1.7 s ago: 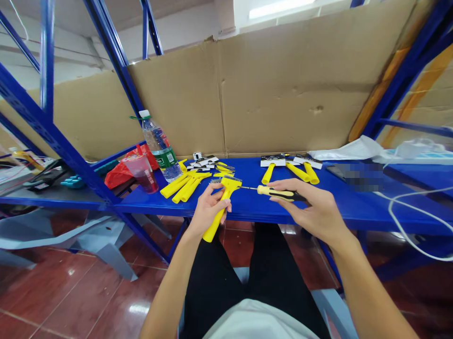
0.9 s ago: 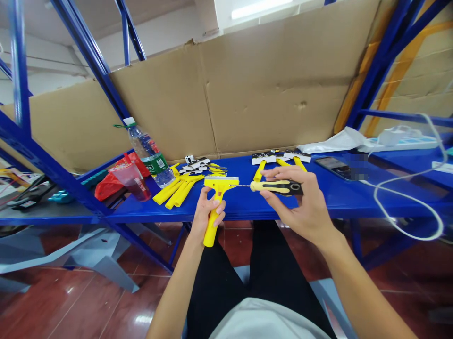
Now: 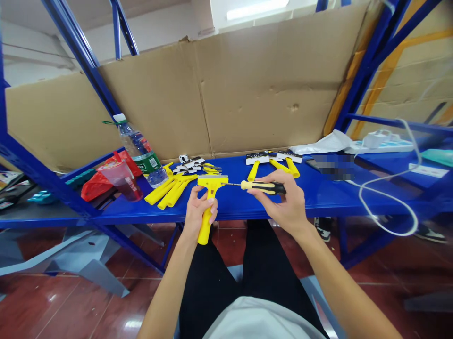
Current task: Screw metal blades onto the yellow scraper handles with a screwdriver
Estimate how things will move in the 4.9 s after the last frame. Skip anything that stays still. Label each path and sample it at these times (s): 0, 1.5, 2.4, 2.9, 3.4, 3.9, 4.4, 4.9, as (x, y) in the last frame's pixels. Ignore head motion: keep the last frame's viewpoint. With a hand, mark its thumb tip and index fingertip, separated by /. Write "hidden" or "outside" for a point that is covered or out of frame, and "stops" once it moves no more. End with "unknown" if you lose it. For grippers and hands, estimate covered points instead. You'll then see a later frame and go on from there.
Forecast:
yellow and black screwdriver: (259, 187) (255, 187) (259, 189) (259, 186) (254, 189) (254, 186) (252, 186) (217, 172)
yellow scraper with metal blade: (209, 206) (210, 206) (212, 208) (212, 208) (208, 208) (206, 207) (202, 206) (182, 205)
left hand: (215, 199)/(203, 189) (217, 199)/(205, 189) (218, 200)/(206, 189) (219, 201)/(207, 190) (216, 199)/(204, 189) (214, 198)/(201, 189) (209, 198)/(196, 189) (187, 194)/(177, 184)
right hand: (250, 190)/(262, 182) (248, 195)/(258, 179) (249, 192)/(266, 179) (250, 195)/(264, 179) (248, 196)/(258, 183) (249, 192)/(259, 179) (244, 191)/(259, 182) (218, 181)/(220, 177)

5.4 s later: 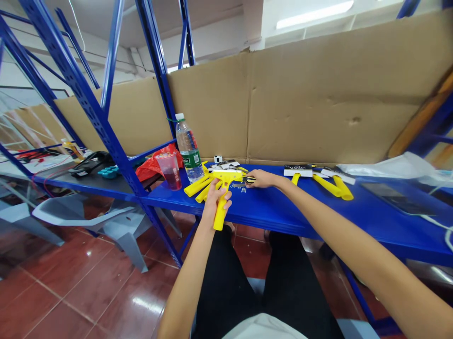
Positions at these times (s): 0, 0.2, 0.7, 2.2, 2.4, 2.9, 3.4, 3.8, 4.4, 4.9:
yellow and black screwdriver: (248, 180) (250, 179) (283, 183) (304, 207) (312, 200) (363, 196) (329, 195) (329, 195) (326, 203) (321, 201)
yellow scraper with metal blade: (223, 199) (222, 199) (238, 206) (273, 232) (271, 226) (263, 218) (266, 219) (265, 219) (265, 220) (261, 218)
left hand: (228, 188)/(219, 179) (226, 190)/(219, 180) (248, 201)/(237, 187) (292, 224)/(284, 210) (283, 217)/(276, 204) (273, 209)/(263, 195) (277, 210)/(266, 197) (276, 210)/(265, 197) (279, 212)/(268, 199) (275, 209)/(262, 197)
right hand: (247, 187)/(247, 186) (248, 185)/(249, 184) (266, 183)/(267, 181) (287, 205)/(289, 206) (295, 200)/(298, 186) (356, 200)/(401, 188) (322, 198)/(352, 191) (320, 198)/(351, 191) (308, 204)/(344, 198) (308, 203)/(329, 195)

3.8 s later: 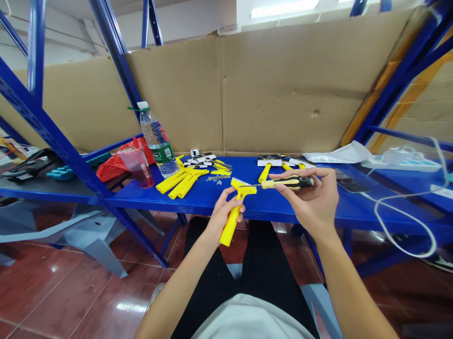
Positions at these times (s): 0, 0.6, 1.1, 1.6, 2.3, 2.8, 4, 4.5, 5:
yellow and black screwdriver: (285, 183) (283, 190) (279, 188) (271, 192) (269, 192) (267, 187) stops
yellow scraper with metal blade: (236, 210) (235, 211) (231, 209) (226, 206) stops
left hand: (245, 200)/(237, 188) (247, 202)/(239, 190) (242, 199)/(232, 189) (236, 196)/(226, 187) (237, 196)/(226, 186) (233, 194)/(223, 185) (239, 197)/(226, 188) (236, 196)/(223, 187) (235, 196)/(223, 187)
right hand: (277, 186)/(303, 177) (269, 193)/(296, 184) (270, 191)/(285, 183) (263, 195)/(272, 189) (260, 194)/(273, 180) (262, 190)/(271, 181) (263, 191)/(270, 181) (262, 191)/(269, 187) (262, 188)/(270, 186)

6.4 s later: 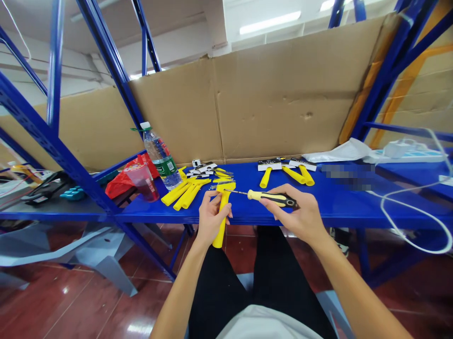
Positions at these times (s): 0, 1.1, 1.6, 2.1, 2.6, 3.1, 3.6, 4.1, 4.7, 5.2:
yellow and black screwdriver: (268, 198) (236, 216) (265, 193) (267, 192) (259, 183) (260, 187) (265, 184) (286, 175) (290, 187) (270, 201)
yellow scraper with metal blade: (222, 213) (228, 211) (260, 182) (258, 184) (251, 180) (252, 183) (256, 179) (271, 176) (276, 185) (266, 189)
black and white cardboard sleeve: hidden hidden hidden hidden (206, 167) (208, 166) (217, 161) (243, 198) (248, 199) (252, 214)
left hand: (233, 204)/(218, 197) (224, 196)/(218, 193) (223, 196)/(216, 194) (217, 184)/(212, 182) (203, 164)/(205, 164) (210, 170)/(208, 163) (216, 163)/(213, 166) (231, 206)/(239, 207) (249, 211)/(224, 188) (256, 223)/(247, 209)
right hand: (262, 200)/(267, 199) (219, 228)/(234, 227) (250, 196)/(254, 197) (254, 194)/(256, 197) (247, 185)/(248, 188) (251, 187)/(251, 194) (253, 184)/(254, 189) (260, 185)/(273, 189) (261, 194)/(278, 200) (255, 204)/(264, 208)

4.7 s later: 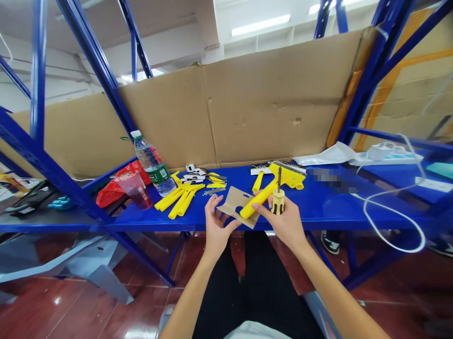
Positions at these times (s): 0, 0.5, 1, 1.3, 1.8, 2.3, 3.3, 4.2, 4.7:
yellow and black screwdriver: (279, 196) (260, 209) (293, 195) (319, 186) (318, 184) (317, 185) (274, 193) (283, 195) (283, 194)
yellow scraper with metal blade: (265, 193) (254, 198) (254, 201) (263, 204) (262, 207) (262, 214) (226, 237) (239, 238) (240, 237)
black and white cardboard sleeve: (239, 206) (243, 222) (245, 223) (249, 227) (247, 228) (252, 235) (229, 214) (237, 209) (238, 206)
left hand: (240, 219)/(217, 195) (247, 230)/(239, 216) (247, 227)/(242, 215) (251, 232)/(245, 219) (248, 234)/(245, 224) (254, 238)/(251, 231) (231, 214)/(226, 211) (233, 215)/(247, 223) (233, 220)/(242, 219)
right hand: (251, 203)/(268, 208) (245, 213)/(255, 216) (263, 196)/(281, 206) (283, 188)/(302, 197) (280, 191)/(302, 198) (282, 191)/(303, 197) (255, 199)/(260, 206) (250, 202)/(270, 208) (252, 200)/(271, 206)

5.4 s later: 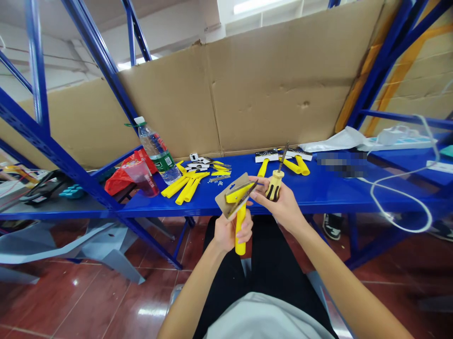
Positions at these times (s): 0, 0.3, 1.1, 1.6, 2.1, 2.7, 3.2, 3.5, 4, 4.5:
yellow and black screwdriver: (276, 181) (285, 180) (296, 172) (298, 170) (296, 171) (289, 172) (289, 172) (290, 171) (276, 178) (279, 176)
yellow scraper with metal blade: (241, 220) (246, 217) (256, 203) (253, 177) (252, 164) stops
black and white cardboard sleeve: (236, 196) (242, 192) (260, 175) (257, 163) (255, 157) stops
yellow scraper handle: (186, 189) (186, 189) (186, 189) (186, 189) (186, 189) (186, 189) (185, 165) (217, 171) (252, 199) (258, 188)
left hand: (237, 207)/(251, 207) (241, 203)/(255, 210) (250, 184)/(254, 193) unknown
right hand: (250, 194)/(255, 184) (253, 190)/(273, 192) (269, 174)/(279, 180) (280, 170)/(282, 174) (278, 174)/(281, 178) (273, 177)/(278, 180) (273, 178)/(279, 181) (271, 175)/(275, 180) (251, 189)/(260, 188) (255, 184)/(265, 187)

